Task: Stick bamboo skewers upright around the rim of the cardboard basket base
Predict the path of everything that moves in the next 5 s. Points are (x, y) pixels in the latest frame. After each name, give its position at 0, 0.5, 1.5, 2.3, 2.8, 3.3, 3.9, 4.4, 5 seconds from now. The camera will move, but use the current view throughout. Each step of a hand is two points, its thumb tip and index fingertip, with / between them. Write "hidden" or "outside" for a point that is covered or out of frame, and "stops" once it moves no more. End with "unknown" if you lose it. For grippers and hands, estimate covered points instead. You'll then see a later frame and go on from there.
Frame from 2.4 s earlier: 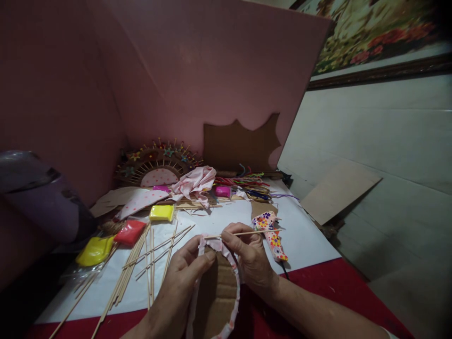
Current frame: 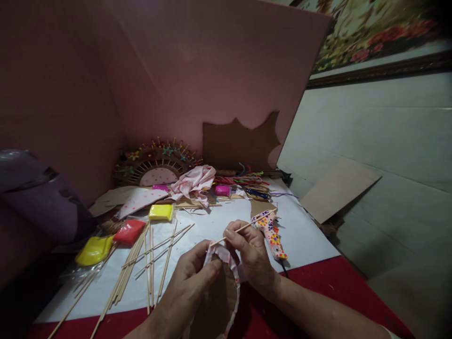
cardboard semicircle with pink fabric trim: (215, 296) (216, 296) (217, 296) (216, 295) (216, 293) (216, 293) (190, 282) (182, 270) (185, 253)
bamboo skewer: (243, 227) (244, 227) (244, 231) (243, 230) (245, 230) (245, 233) (212, 203) (206, 205) (207, 202)
crumpled pink fabric: (194, 183) (194, 183) (194, 183) (194, 183) (194, 183) (194, 183) (185, 184) (193, 187) (192, 187)
left hand: (224, 256)/(229, 251) (223, 258)/(227, 251) (223, 258)/(230, 254) (223, 254)/(229, 244) (219, 244)/(226, 249) (214, 242)/(220, 257) (174, 227)/(187, 239) (171, 223)/(175, 238) (173, 219)/(178, 226)
right hand: (228, 231)/(229, 239) (228, 231)/(229, 241) (229, 235)/(231, 245) (227, 232)/(228, 243) (226, 233)/(227, 243) (227, 236)/(225, 247) (194, 180)/(192, 172) (195, 194)/(194, 195) (189, 166)/(191, 164)

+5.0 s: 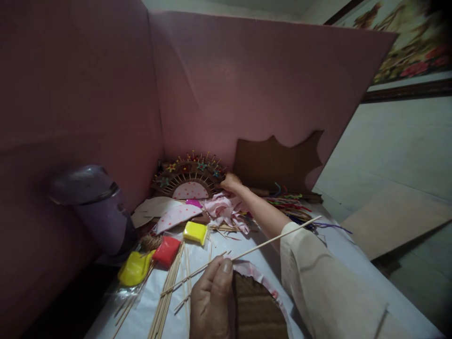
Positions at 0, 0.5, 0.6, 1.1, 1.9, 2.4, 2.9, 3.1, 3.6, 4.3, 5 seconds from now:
cardboard semicircle with pink fabric trim: (258, 307) (258, 300) (257, 298) (258, 297) outside outside outside outside outside stops
bamboo skewer: (275, 238) (275, 238) (274, 238) (275, 239) (274, 243) (331, 292) (331, 299) (328, 298) (323, 296) (322, 293) (326, 296)
decorated skewer fan with stars: (190, 177) (194, 172) (196, 170) stops
left hand: (237, 255)/(239, 262) (232, 252)/(238, 269) (232, 253)/(238, 270) (233, 252)/(238, 269) (243, 263)/(249, 271) (281, 284)/(281, 301) (286, 294)/(294, 311) (292, 305)/(299, 305) (291, 303)/(293, 304) stops
right hand: (221, 180)/(224, 177) (222, 173)/(228, 166) (224, 171)/(230, 164) (228, 175)/(231, 174) (276, 267)/(257, 237) (294, 287)/(283, 283) (291, 291)/(289, 296) (292, 290)/(290, 296) (291, 289)/(289, 295) (288, 288)/(285, 291) (293, 289)/(291, 296)

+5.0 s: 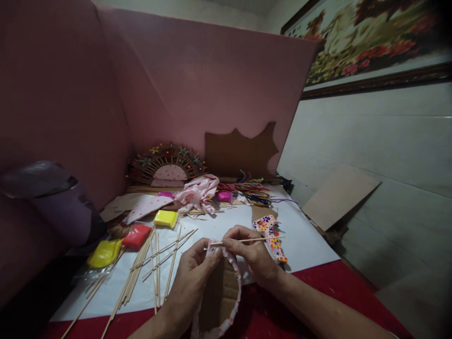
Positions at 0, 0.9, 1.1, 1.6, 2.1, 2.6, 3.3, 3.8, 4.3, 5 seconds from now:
left hand: (222, 250)/(227, 250) (224, 251)/(227, 252) (224, 251)/(228, 250) (218, 242)/(220, 258) (218, 242)/(220, 256) (221, 246)/(225, 253) (220, 244)/(227, 247) (219, 246)/(228, 245) stops

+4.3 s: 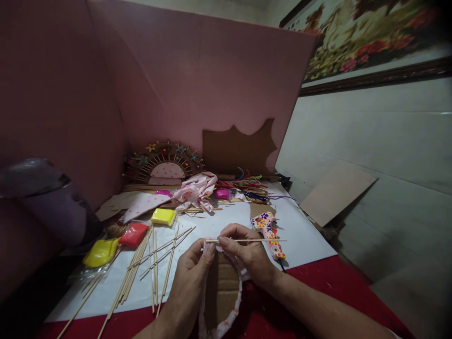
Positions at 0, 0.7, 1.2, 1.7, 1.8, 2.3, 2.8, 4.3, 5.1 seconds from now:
cardboard semicircle with pink fabric trim: (221, 292) (219, 293) (221, 294) (219, 290) (218, 290) (217, 289) (218, 291) (228, 302) (226, 301)
bamboo skewer: (246, 240) (245, 239) (247, 238) (246, 237) (245, 234) (243, 233) (245, 236) (240, 223) (239, 221)
left hand: (216, 245)/(224, 247) (217, 246)/(225, 244) (216, 243)/(223, 256) (212, 241)/(216, 252) (211, 239)/(215, 251) (209, 238)/(215, 249) (214, 244)/(219, 251) (234, 259)/(237, 274) (231, 258)/(233, 270)
right hand: (221, 239)/(223, 244) (222, 238)/(224, 244) (224, 239)/(224, 246) (226, 238)/(223, 243) (226, 239)/(222, 243) (225, 242)/(220, 245) (227, 241)/(224, 244) (230, 229)/(231, 245) (228, 235)/(230, 245)

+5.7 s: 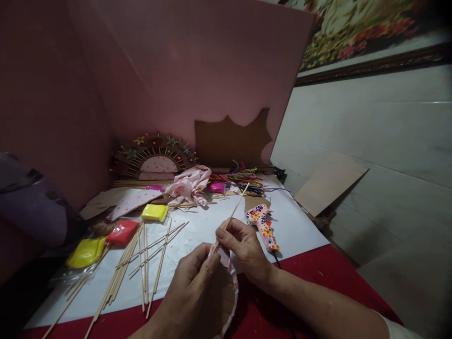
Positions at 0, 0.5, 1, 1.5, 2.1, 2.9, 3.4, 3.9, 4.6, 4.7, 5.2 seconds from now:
left hand: (223, 252)/(225, 264) (223, 251)/(225, 264) (221, 251)/(224, 264) (219, 250)/(224, 262) (216, 246)/(221, 252) (224, 253)/(234, 250) (223, 255)/(230, 257) (220, 250)/(225, 265) (214, 246)/(216, 269) (216, 247)/(218, 268) (218, 250)/(223, 267)

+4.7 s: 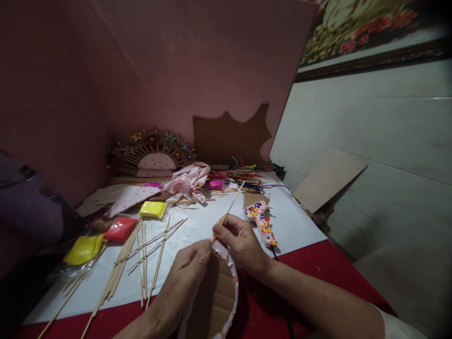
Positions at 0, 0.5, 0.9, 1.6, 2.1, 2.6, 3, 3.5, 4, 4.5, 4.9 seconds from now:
left hand: (214, 243)/(216, 264) (216, 246)/(221, 262) (217, 245)/(223, 260) (214, 245)/(221, 259) (213, 242)/(219, 237) (219, 247)/(224, 259) (216, 242)/(224, 260) (215, 241)/(225, 255) (214, 241)/(226, 250) (213, 241)/(219, 256) (218, 246)/(226, 255)

